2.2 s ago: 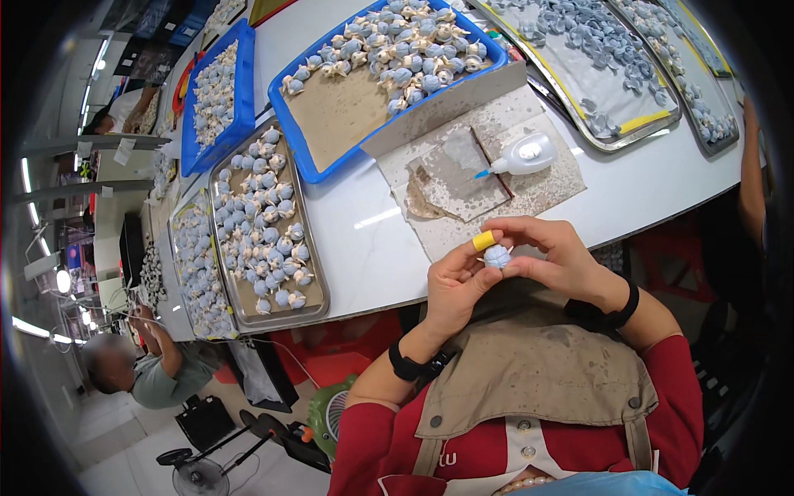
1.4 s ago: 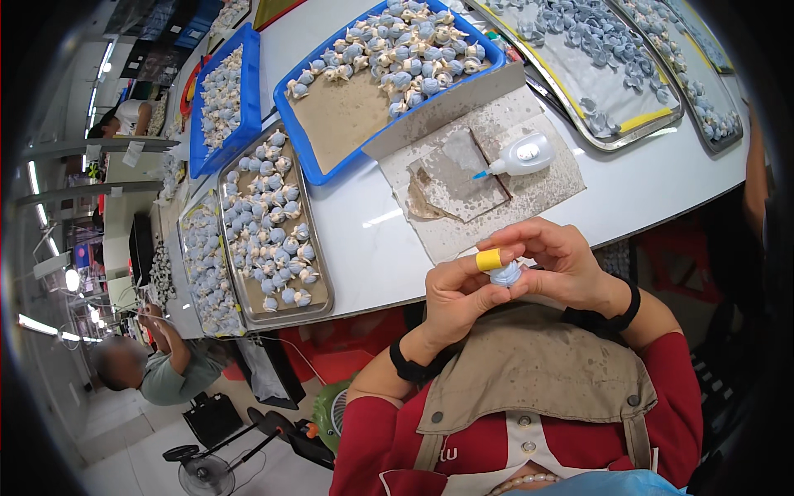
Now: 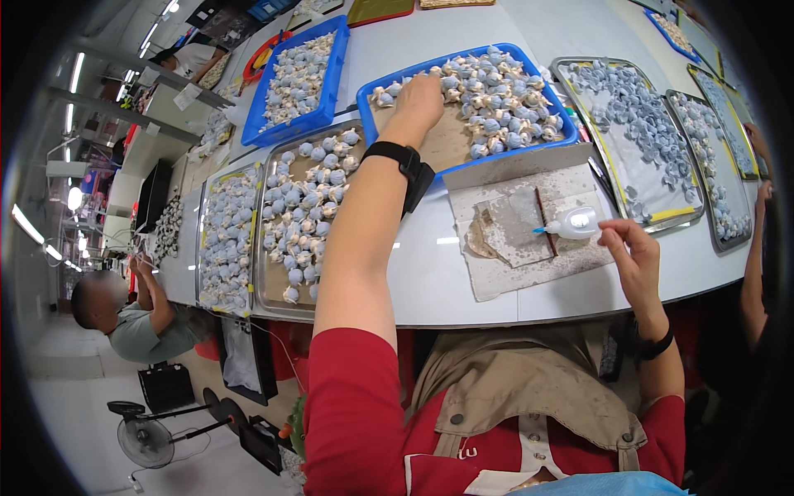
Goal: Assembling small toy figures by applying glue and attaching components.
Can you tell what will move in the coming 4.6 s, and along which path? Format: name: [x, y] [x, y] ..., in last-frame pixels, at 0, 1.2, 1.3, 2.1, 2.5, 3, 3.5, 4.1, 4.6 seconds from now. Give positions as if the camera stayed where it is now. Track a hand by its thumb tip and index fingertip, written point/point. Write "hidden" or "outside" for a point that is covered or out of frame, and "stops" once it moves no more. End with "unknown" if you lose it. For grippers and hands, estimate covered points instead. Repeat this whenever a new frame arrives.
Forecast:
glue bottle with blue nozzle: [576, 224] [594, 305] [589, 310] [587, 302] [597, 250] [584, 229] stops
left hand: [441, 94]/[436, 85] [531, 304]/[528, 277] [532, 304]/[528, 278] unknown
right hand: [608, 233]/[604, 225] [583, 310]/[602, 292] [577, 313]/[597, 295] [574, 306]/[594, 290] [590, 261]/[602, 248] [663, 175]/[667, 176] [655, 172]/[660, 166] [549, 308]/[532, 295] [546, 302]/[548, 285]

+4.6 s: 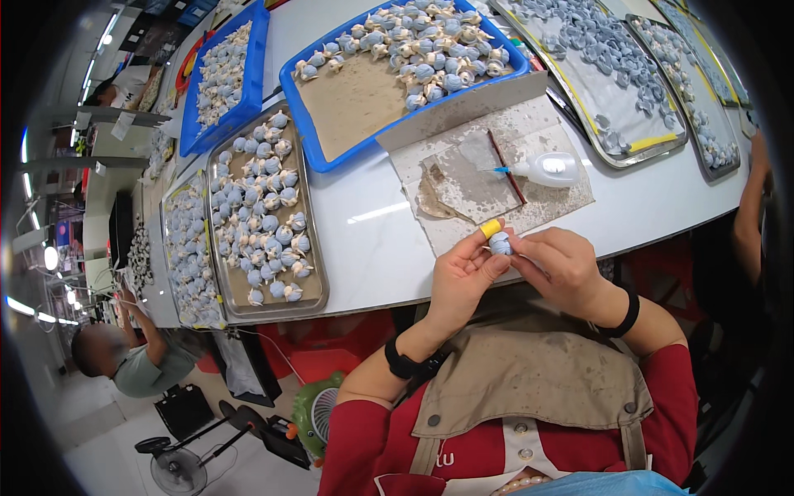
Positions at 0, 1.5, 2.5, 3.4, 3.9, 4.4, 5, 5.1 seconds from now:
glue bottle with blue nozzle: [550, 170] [550, 170] [550, 170] [550, 170] [559, 187] [583, 249] [566, 263] [570, 262]
small blue and cream toy figure: [500, 246] [506, 257] [516, 285] hidden hidden hidden hidden hidden
small blue and cream toy figure: hidden hidden hidden hidden [460, 242] [495, 249] stops
light blue toy hair piece: [500, 242] [506, 256] [516, 286] hidden hidden hidden hidden hidden
left hand: [504, 256]/[500, 220] [509, 265]/[507, 236] [518, 297]/[523, 268] [346, 70]/[340, 60] [468, 248]/[470, 214] [504, 259]/[498, 231] stops
right hand: [519, 259]/[517, 242] [523, 257]/[525, 224] [523, 295]/[508, 258] [585, 161]/[579, 144] [559, 205]/[568, 179] [575, 255]/[590, 233] [551, 267]/[575, 248] [554, 264]/[579, 246]

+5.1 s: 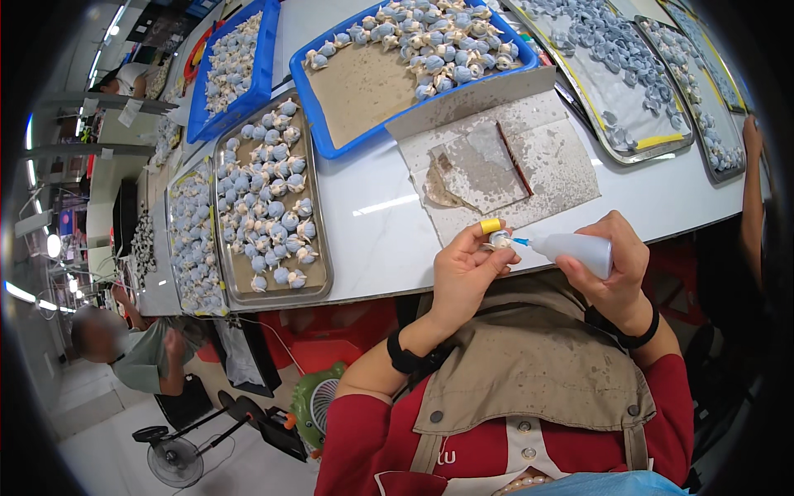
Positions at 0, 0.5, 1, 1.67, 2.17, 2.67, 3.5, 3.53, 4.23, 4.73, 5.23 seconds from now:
glue bottle with blue nozzle: [576, 253] [578, 243] [558, 179] [557, 159] stops
small blue and cream toy figure: [500, 241] [497, 239] [499, 238] [501, 237] [507, 245] [508, 244] [546, 277] [547, 284] hidden hidden hidden
light blue toy hair piece: hidden hidden hidden [580, 176] [545, 210] [508, 242] [546, 278] [547, 285] hidden hidden hidden
right hand: [560, 255]/[585, 238] [563, 247]/[584, 231] [597, 175]/[603, 163] [582, 180]/[577, 168] [523, 253]/[516, 235] [523, 256]/[528, 247] [547, 294]/[539, 253] [549, 297]/[543, 256] [577, 193]/[572, 177] [595, 162]/[589, 154] [597, 177]/[591, 169]

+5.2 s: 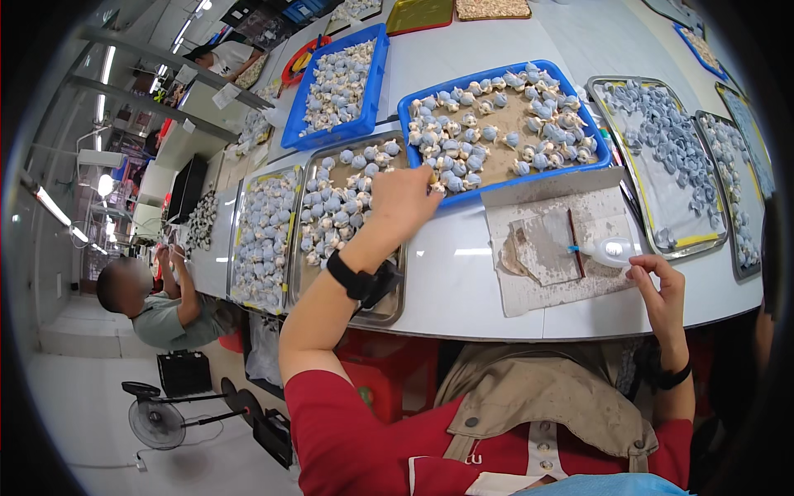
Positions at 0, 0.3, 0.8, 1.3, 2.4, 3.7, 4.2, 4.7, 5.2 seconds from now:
glue bottle with blue nozzle: [612, 252] [612, 252] [609, 269] [621, 319] [616, 315] [607, 241] stops
small blue and cream toy figure: hidden hidden [548, 305] [553, 306] [549, 306] [564, 313] [554, 311] [550, 314] [574, 328]
light blue toy hair piece: hidden hidden hidden hidden hidden [568, 315] [554, 309] [550, 312] [574, 330]
left hand: [435, 193]/[423, 186] [429, 187]/[422, 170] [542, 308]/[548, 286] [556, 317]/[555, 291] [550, 312]/[551, 291] [554, 312]/[562, 291] [554, 323]/[555, 293] [549, 321]/[553, 296] [567, 343]/[575, 312]
right hand: [638, 269]/[634, 260] [632, 262]/[631, 249] [607, 282]/[623, 259] [612, 326]/[631, 307] [606, 317]/[624, 304] [558, 332]/[573, 301] [566, 325]/[572, 317] [564, 326]/[568, 317] [573, 344]/[571, 297]

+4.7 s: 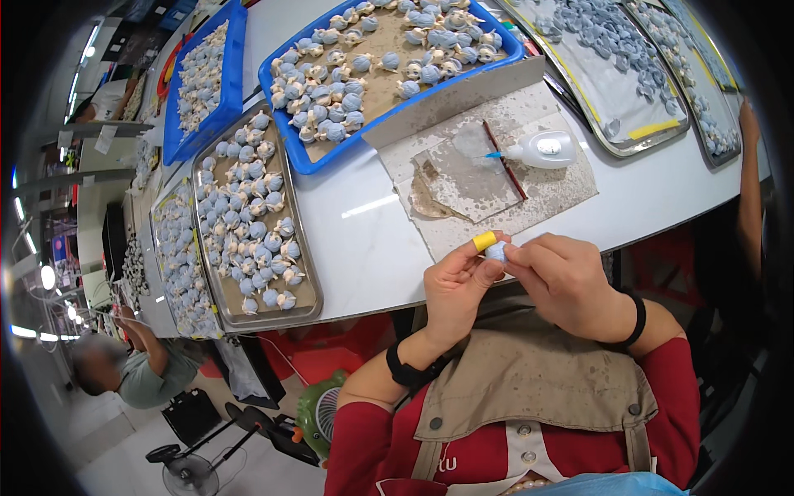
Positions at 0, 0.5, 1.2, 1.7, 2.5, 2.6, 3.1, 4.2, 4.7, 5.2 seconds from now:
glue bottle with blue nozzle: [542, 150] [542, 150] [542, 150] [550, 151] [586, 252] [584, 258] [571, 261] [549, 158] stops
small blue and cream toy figure: [496, 254] [532, 267] hidden hidden hidden hidden hidden hidden hidden hidden
small blue and cream toy figure: hidden hidden hidden [293, 123] [493, 249] [495, 249] [496, 251] [494, 251] [504, 241] [511, 250]
light blue toy hair piece: [496, 252] [532, 270] hidden hidden hidden hidden hidden hidden hidden hidden
light blue toy hair piece: hidden hidden hidden hidden hidden hidden hidden hidden [627, 112] [516, 249]
left hand: [498, 263]/[495, 230] [527, 288]/[528, 246] [278, 212]/[254, 205] [299, 131]/[292, 117] [501, 262]/[491, 225] [502, 262]/[493, 227] [503, 264]/[495, 229] [493, 259]/[500, 230] [506, 251]/[506, 219] [506, 253]/[511, 224]
right hand: [518, 265]/[520, 253] [535, 288]/[517, 229] [560, 189]/[554, 162] [563, 153]/[562, 121] [576, 263]/[593, 236] [572, 265]/[594, 239] [556, 264]/[583, 244] [639, 74]/[634, 66] [631, 118]/[630, 104] [523, 264]/[534, 237]

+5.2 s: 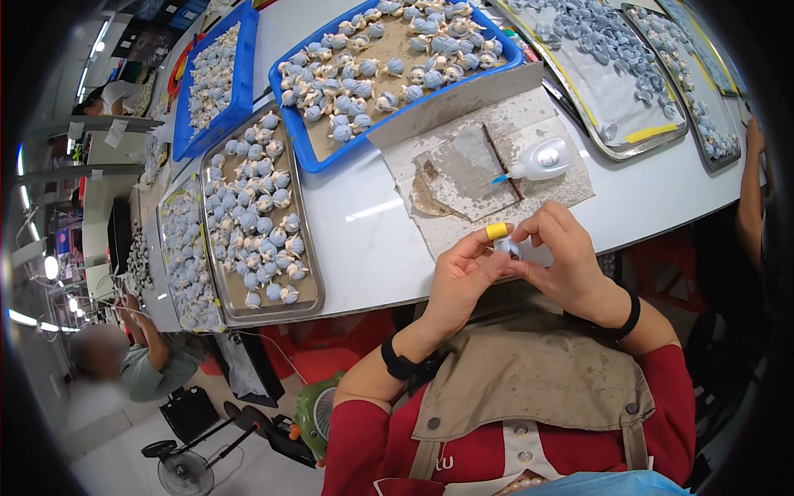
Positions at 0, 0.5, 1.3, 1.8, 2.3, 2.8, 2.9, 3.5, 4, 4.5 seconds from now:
glue bottle with blue nozzle: [542, 160] [542, 160] [542, 160] [542, 160] [536, 159] [568, 187] [571, 208] [567, 260] [569, 259] [581, 225]
small blue and cream toy figure: [504, 249] [499, 252] [531, 276] hidden hidden hidden hidden hidden hidden hidden
small blue and cream toy figure: hidden hidden hidden hidden hidden [387, 206] [450, 226] [492, 248] stops
light blue toy hair piece: [509, 248] [499, 251] [531, 279] hidden hidden hidden hidden hidden hidden hidden
left hand: [498, 252]/[504, 225] [500, 258]/[504, 232] [530, 295]/[532, 258] [453, 283]/[451, 259] [332, 141]/[340, 120] [382, 218]/[376, 182] [441, 240]/[437, 205] [498, 257]/[490, 229] [497, 258]/[492, 231] [489, 256]/[486, 230]
right hand: [516, 263]/[525, 236] [518, 261]/[519, 254] [534, 295]/[515, 246] [496, 283]/[479, 231] [547, 160]/[537, 132] [562, 203]/[572, 180] [567, 219]/[578, 198] [550, 267]/[575, 242] [553, 264]/[577, 240] [564, 228]/[581, 206]

